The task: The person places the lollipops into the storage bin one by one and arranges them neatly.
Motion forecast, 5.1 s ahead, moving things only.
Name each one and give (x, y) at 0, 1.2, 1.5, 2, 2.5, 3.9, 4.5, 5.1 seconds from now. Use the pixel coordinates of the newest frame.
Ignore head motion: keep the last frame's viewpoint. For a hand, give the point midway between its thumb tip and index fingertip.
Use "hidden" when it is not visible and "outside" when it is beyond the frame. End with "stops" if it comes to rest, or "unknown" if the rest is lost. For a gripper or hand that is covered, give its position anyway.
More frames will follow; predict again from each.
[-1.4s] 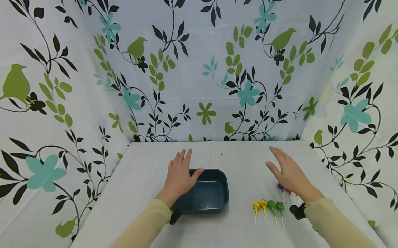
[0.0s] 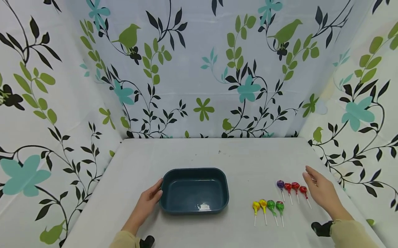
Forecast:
red lollipop: (305, 192) (305, 193) (307, 187) (274, 169) (223, 166) (172, 191) stops
right hand: (300, 169) (299, 188) (302, 182) (270, 167) (220, 163) (168, 187) stops

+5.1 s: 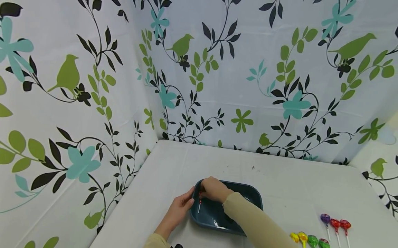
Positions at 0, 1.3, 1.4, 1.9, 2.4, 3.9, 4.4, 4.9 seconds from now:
red lollipop: (346, 227) (346, 227) (346, 227) (346, 227) (346, 227) (338, 203) (290, 185) (251, 183)
right hand: (196, 196) (329, 181) (343, 187) (356, 205) (342, 217) (332, 198) (286, 181) (248, 179)

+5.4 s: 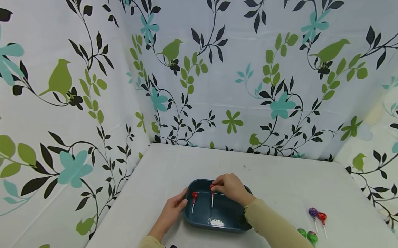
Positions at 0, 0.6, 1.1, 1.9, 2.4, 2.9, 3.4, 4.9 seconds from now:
red lollipop: (213, 190) (203, 200) stops
right hand: (208, 188) (199, 197) (198, 196) (197, 196) (198, 195) (198, 195) (198, 193) (324, 211)

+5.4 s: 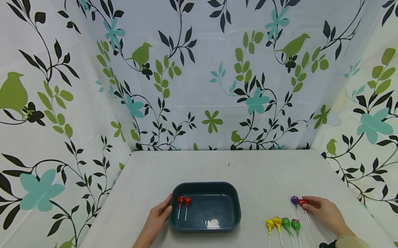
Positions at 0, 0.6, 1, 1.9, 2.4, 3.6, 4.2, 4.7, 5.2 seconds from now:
red lollipop: (304, 206) (307, 189) (274, 176) (196, 185) (194, 199) (192, 204) stops
right hand: (297, 201) (302, 186) (271, 173) (193, 183) (190, 197) (190, 202) (190, 201) (191, 200) (205, 179)

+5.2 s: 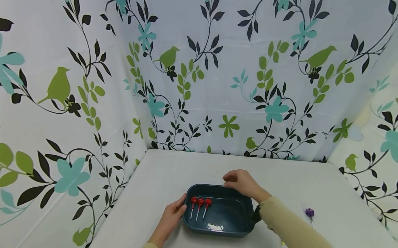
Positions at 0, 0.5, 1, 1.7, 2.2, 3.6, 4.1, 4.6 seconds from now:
purple lollipop: (310, 215) (310, 215) (310, 215) (311, 213) (312, 205) (217, 199) (216, 206) (214, 206)
right hand: (221, 181) (304, 172) (323, 190) (304, 209) (304, 201) (212, 197) (211, 205) (211, 205)

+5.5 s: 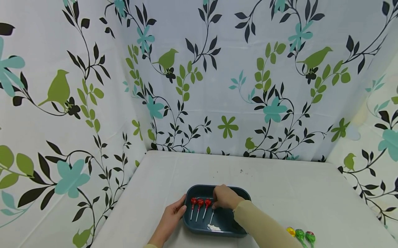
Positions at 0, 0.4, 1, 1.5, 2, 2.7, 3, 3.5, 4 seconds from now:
green lollipop: (310, 238) (310, 238) (310, 238) (310, 238) (310, 238) (311, 238) (312, 238) (313, 232) (297, 213)
right hand: (210, 204) (213, 200) (266, 174) (327, 190) (316, 215) (305, 229) (302, 232) (305, 225) (291, 207)

